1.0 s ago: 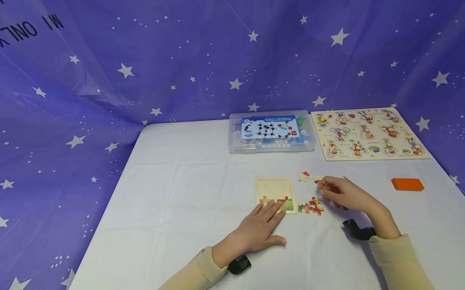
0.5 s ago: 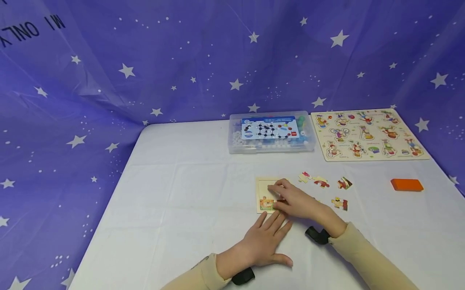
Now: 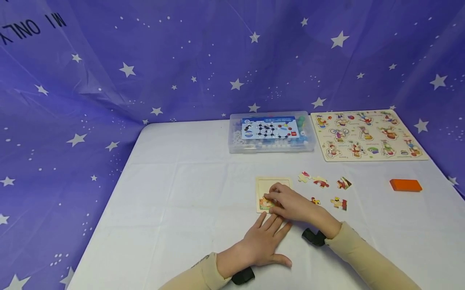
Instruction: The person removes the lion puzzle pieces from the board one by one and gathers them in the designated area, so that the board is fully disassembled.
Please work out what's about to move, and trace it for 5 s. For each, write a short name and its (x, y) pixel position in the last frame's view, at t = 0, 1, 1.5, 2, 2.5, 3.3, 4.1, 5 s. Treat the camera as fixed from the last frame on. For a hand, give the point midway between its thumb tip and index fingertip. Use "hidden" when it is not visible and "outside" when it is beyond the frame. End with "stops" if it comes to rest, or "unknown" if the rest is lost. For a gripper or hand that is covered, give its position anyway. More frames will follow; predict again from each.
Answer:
orange and green corner puzzle piece: (265, 203) (266, 203) (267, 204) (271, 203) (303, 224) (309, 231) stops
right hand: (266, 204) (269, 202) (266, 200) (271, 199) (303, 221) (304, 222) (276, 205) (280, 205)

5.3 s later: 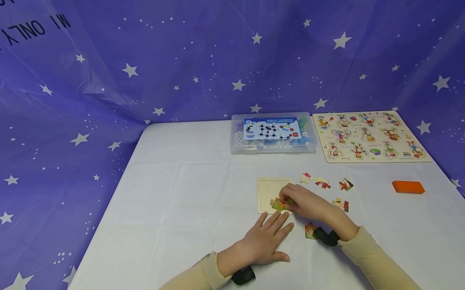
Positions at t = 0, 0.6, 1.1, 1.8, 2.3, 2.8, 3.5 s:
orange and green edge puzzle piece: (278, 205) (283, 202) (316, 213) (332, 231) stops
right hand: (284, 205) (288, 204) (320, 213) (321, 216) (290, 204) (292, 207) unknown

